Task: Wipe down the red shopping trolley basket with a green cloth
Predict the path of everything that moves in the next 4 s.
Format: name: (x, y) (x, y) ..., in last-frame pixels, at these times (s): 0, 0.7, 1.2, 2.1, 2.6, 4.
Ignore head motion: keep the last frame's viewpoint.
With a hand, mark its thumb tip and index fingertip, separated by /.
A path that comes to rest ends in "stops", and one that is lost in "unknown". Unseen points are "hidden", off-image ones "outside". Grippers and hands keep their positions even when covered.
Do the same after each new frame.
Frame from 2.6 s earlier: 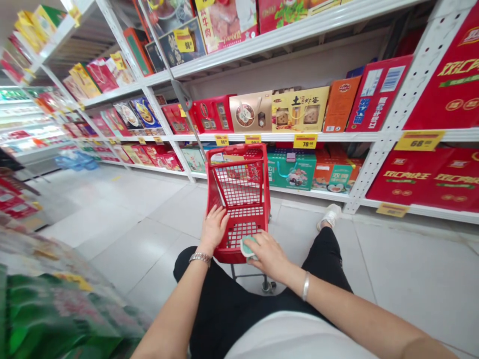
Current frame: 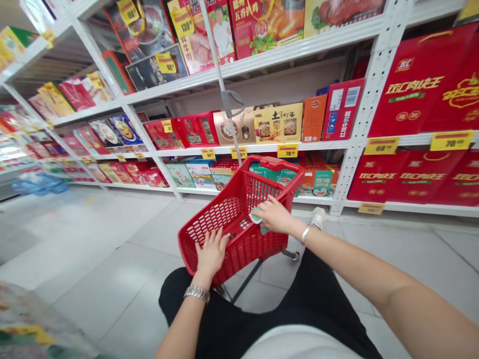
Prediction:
red shopping trolley: (238, 221) (234, 219) (223, 219) (225, 216) (224, 227) (219, 224)
green cloth: (257, 215) (278, 189) (246, 237) (256, 190) (252, 198) (218, 253)
left hand: (201, 239)/(199, 229) (182, 232)/(186, 227) (213, 226)/(220, 212) (209, 226)/(213, 216) (189, 247)/(196, 230) (171, 261)/(180, 241)
right hand: (239, 227)/(230, 218) (259, 195)/(253, 191) (233, 243)/(216, 236) (239, 181)/(235, 181) (237, 188)/(236, 191) (198, 267)/(189, 258)

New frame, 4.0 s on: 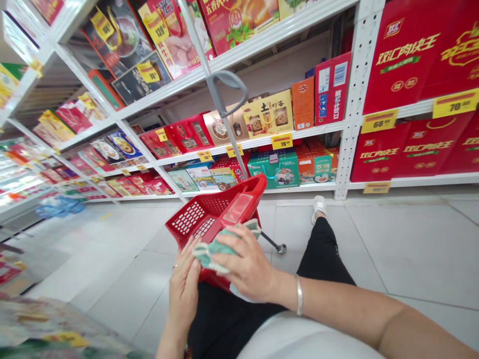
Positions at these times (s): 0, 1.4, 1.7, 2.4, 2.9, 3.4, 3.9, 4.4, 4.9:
red shopping trolley: (217, 221) (216, 225) (213, 226) (211, 225) (214, 223) (219, 224) (225, 215) (234, 216) (233, 212)
green cloth: (217, 249) (253, 176) (243, 185) (241, 187) (251, 179) (244, 199) (220, 258) (249, 259) (260, 217)
left hand: (174, 262)/(181, 242) (179, 257)/(184, 236) (178, 259)/(183, 237) (181, 258)/(184, 236) (180, 254)/(182, 231) (146, 257)/(145, 237) (180, 247)/(188, 221) (178, 242)/(189, 221) (215, 248)/(214, 221)
right hand: (198, 265)/(189, 258) (229, 179)/(231, 181) (221, 192)/(223, 193) (217, 191)/(220, 192) (227, 184)/(229, 184) (219, 209)/(223, 210) (197, 276)/(195, 267) (241, 266)/(228, 265) (243, 216)/(234, 211)

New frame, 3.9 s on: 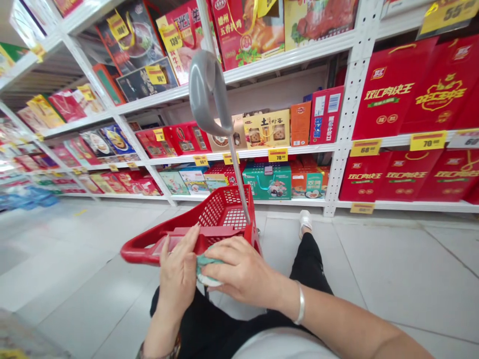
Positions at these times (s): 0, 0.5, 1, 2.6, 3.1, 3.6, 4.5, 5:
red shopping trolley: (217, 224) (226, 227) (226, 222) (218, 244) (217, 236) (220, 235) (226, 232) (231, 232)
green cloth: (208, 269) (238, 272) (252, 229) (232, 229) (212, 242) (275, 207) (209, 237) (212, 246)
left hand: (168, 255)/(179, 228) (166, 249)/(180, 228) (204, 259)/(206, 229) (110, 257)/(118, 239) (115, 248)/(112, 245) unknown
right hand: (182, 287)/(181, 278) (229, 279)/(216, 277) (235, 227)/(226, 221) (212, 239)/(211, 238) (197, 252)/(195, 242) (255, 214)/(252, 212) (189, 245)/(189, 245) (201, 259)/(192, 249)

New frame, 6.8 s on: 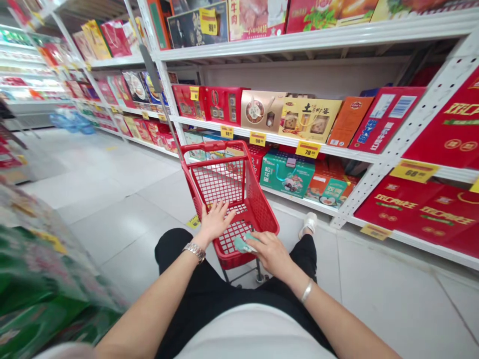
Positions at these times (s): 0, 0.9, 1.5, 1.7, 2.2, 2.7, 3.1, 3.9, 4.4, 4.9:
red shopping trolley: (228, 202) (231, 207) (235, 199) (237, 200) (245, 201) (253, 207) (254, 202) stops
green cloth: (242, 243) (249, 242) (251, 231) (238, 237) (231, 240) (298, 180) (288, 188) (253, 215) (276, 189) (270, 199)
left hand: (210, 214)/(206, 204) (209, 221)/(206, 209) (208, 210)/(207, 198) (199, 202)/(199, 193) (202, 221)/(199, 211) (202, 222)/(199, 213) (198, 218)/(195, 211) (189, 217)/(188, 211) (184, 202)/(185, 199) (204, 207)/(205, 209)
right hand: (232, 251)/(221, 243) (235, 249)/(226, 245) (233, 235)/(230, 237) (222, 245)/(216, 242) (221, 242)/(209, 240) (283, 185)/(275, 181) (269, 196)/(264, 196) (243, 219)/(232, 218) (260, 195)/(253, 194) (257, 208)/(246, 203)

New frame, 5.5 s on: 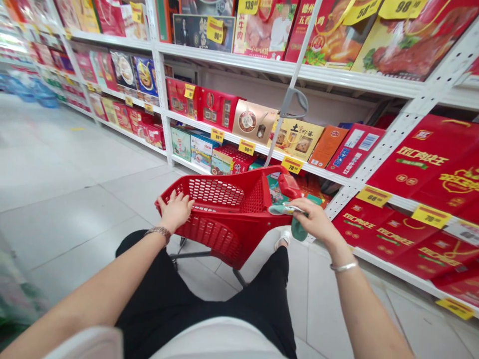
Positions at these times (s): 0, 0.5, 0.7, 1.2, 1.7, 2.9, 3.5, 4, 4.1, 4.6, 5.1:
red shopping trolley: (228, 209) (216, 201) (214, 201) (203, 205) (202, 205) (220, 212) (228, 211) (221, 213) (221, 212) (218, 213) (213, 207)
green cloth: (288, 213) (244, 236) (237, 227) (259, 181) (253, 199) (271, 239) (220, 227) (248, 208) (246, 210) (226, 209) (242, 207)
left hand: (170, 202)/(172, 201) (212, 217)/(221, 204) (198, 216)/(210, 209) (197, 218)/(208, 220) (154, 211)/(170, 210) (162, 198)/(175, 191) (196, 225)/(191, 202) (170, 210)/(173, 202) (169, 210)/(172, 201) (166, 211)/(171, 203) (156, 203)/(160, 196)
right hand: (270, 212)/(260, 210) (228, 230)/(209, 225) (222, 215)/(206, 209) (244, 182)/(235, 180) (236, 191)/(228, 189) (258, 228)/(250, 217) (207, 227)/(204, 212) (224, 202)/(227, 194) (220, 203)/(222, 199) (207, 205)/(206, 201) (221, 201)/(222, 198)

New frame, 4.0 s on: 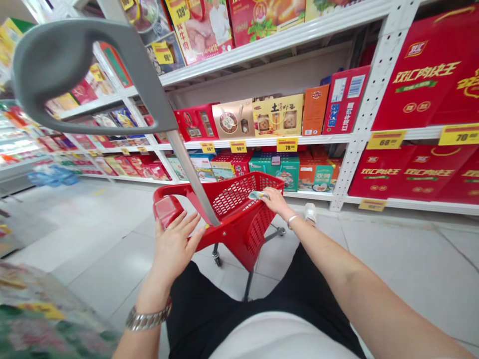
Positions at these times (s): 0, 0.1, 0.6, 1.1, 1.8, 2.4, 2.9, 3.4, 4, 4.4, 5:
red shopping trolley: (228, 211) (229, 211) (226, 213) (220, 208) (213, 208) (209, 208) (207, 206) (209, 202) stops
green cloth: (256, 195) (254, 198) (234, 205) (250, 196) (245, 198) (219, 208) (242, 199) (216, 219) (255, 198) (250, 187) (234, 216)
left hand: (179, 228)/(181, 218) (179, 228)/(180, 218) (175, 230)/(180, 220) (166, 226)/(169, 218) unknown
right hand: (231, 198)/(232, 190) (227, 202)/(228, 197) (215, 208)/(213, 205) (228, 199)/(228, 196) (230, 202)/(228, 201) (205, 215)/(200, 209) (233, 198)/(224, 194) (199, 224)/(191, 222) (246, 198)/(238, 192) (236, 189)/(233, 182) (218, 216)/(214, 220)

